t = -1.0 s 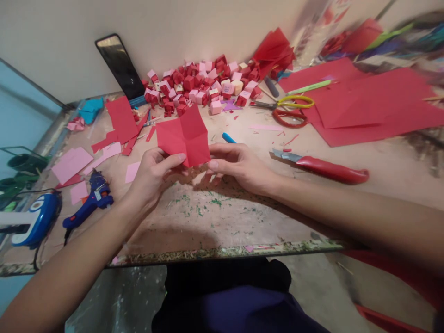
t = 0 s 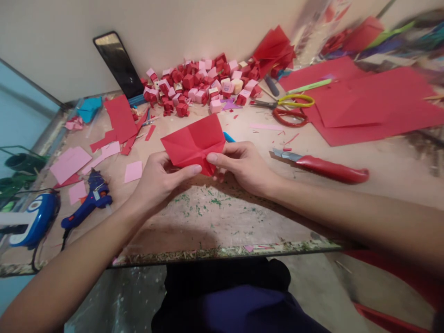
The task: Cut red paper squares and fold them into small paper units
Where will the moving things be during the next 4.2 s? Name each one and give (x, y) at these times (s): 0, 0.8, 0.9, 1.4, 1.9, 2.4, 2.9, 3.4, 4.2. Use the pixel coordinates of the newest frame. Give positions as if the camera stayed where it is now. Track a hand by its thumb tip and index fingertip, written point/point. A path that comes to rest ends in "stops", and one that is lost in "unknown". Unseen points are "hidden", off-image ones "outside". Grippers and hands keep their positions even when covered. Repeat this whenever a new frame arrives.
creased red paper square: (195, 145) (193, 155) (192, 157) (191, 164) (184, 155) (186, 162) (181, 155) (180, 155) (187, 161)
right hand: (201, 158)/(209, 167) (196, 164)/(210, 175) (196, 166)/(210, 176) (193, 175)/(206, 181) (198, 163)/(202, 174) (198, 166)/(206, 177) (203, 161)/(204, 173) (202, 160)/(207, 170) (200, 165)/(206, 175)

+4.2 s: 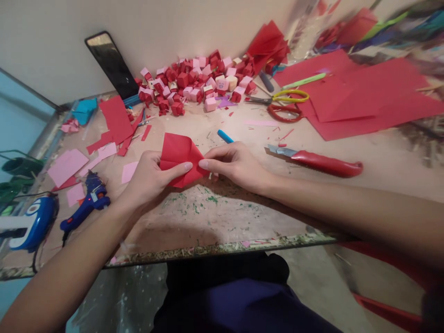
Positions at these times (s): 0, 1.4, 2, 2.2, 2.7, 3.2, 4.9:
creased red paper square: (182, 160) (185, 160) (194, 135) (193, 136) (196, 144) (196, 145) (192, 147)
left hand: (199, 163)/(194, 162) (199, 163)/(193, 165) (191, 158)/(184, 165) (193, 157)/(189, 159) (199, 159)/(194, 165) (199, 159)/(192, 164) (206, 161)/(196, 161)

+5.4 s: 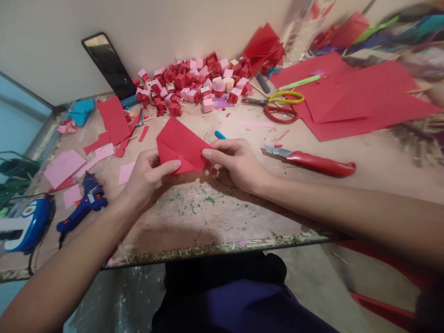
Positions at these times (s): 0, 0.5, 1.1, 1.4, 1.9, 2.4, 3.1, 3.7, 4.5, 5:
right hand: (198, 150)/(205, 162) (197, 147)/(207, 164) (205, 147)/(205, 161) (197, 156)/(215, 170) (205, 146)/(209, 164) (198, 159)/(207, 157) (191, 160)/(197, 168) (190, 163)/(198, 170) (190, 166)/(201, 174) (192, 166)/(204, 177)

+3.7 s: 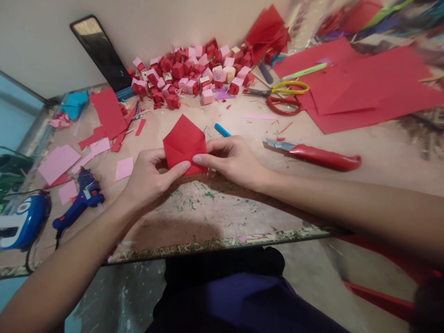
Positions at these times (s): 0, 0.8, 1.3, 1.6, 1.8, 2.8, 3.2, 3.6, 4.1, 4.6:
creased red paper square: (185, 146) (184, 147) (182, 146) (181, 148) (181, 146) (170, 138) (171, 137) (177, 142) (183, 149) (186, 150)
left hand: (195, 161)/(193, 163) (196, 161)/(192, 165) (193, 158)/(186, 167) (195, 159)/(187, 167) (192, 155)/(189, 163) (183, 144)/(178, 155) (184, 145)/(178, 156) (188, 150)/(181, 162) (194, 157)/(189, 164) unknown
right hand: (189, 157)/(198, 165) (189, 160)/(201, 168) (192, 160)/(204, 172) (191, 159)/(203, 172) (191, 159)/(201, 171) (194, 159)/(196, 168) (190, 160)/(197, 170) (189, 159)/(198, 171) (192, 154)/(199, 165) (195, 151)/(203, 165)

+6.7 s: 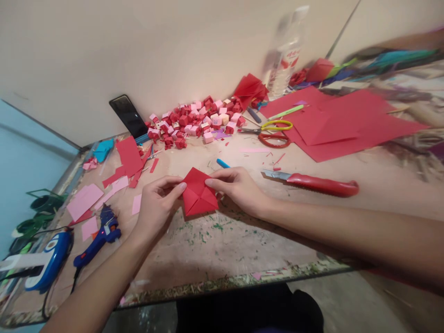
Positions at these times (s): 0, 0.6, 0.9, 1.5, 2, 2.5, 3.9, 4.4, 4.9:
creased red paper square: (198, 193) (196, 197) (196, 204) (194, 193) (193, 198) (196, 193) stops
left hand: (188, 183)/(186, 183) (183, 183)/(185, 180) (187, 187)/(191, 186) (205, 200)/(201, 190) (201, 200)/(200, 196) (201, 191)/(198, 187) (205, 197)/(200, 189) (201, 189)/(193, 195) (197, 194)/(190, 197)
right hand: (203, 181)/(202, 187) (205, 184)/(199, 183) (198, 186)/(200, 193) (199, 186)/(199, 193) (198, 194)/(198, 197) (200, 187)/(201, 194) (200, 186)/(200, 192) stops

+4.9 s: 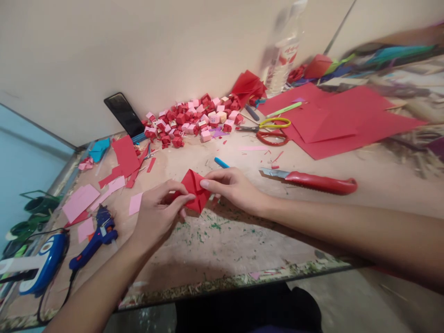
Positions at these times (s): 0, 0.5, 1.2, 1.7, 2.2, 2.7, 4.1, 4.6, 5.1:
creased red paper square: (194, 191) (192, 192) (190, 195) (192, 199) (192, 199) (194, 199) (183, 192) (181, 189) (188, 198)
left hand: (194, 193)/(187, 196) (201, 197)/(188, 200) (199, 197)/(192, 187) (200, 198)/(191, 187) (200, 201)/(194, 187) (204, 198)/(196, 188) (192, 187)/(181, 176) (189, 185)/(176, 173) (199, 193)/(194, 185)
right hand: (197, 182)/(198, 192) (195, 185)/(197, 193) (196, 195)/(197, 198) (196, 193)/(197, 193) (198, 190)/(199, 191) (198, 187)/(200, 192) (195, 191)/(200, 203) stops

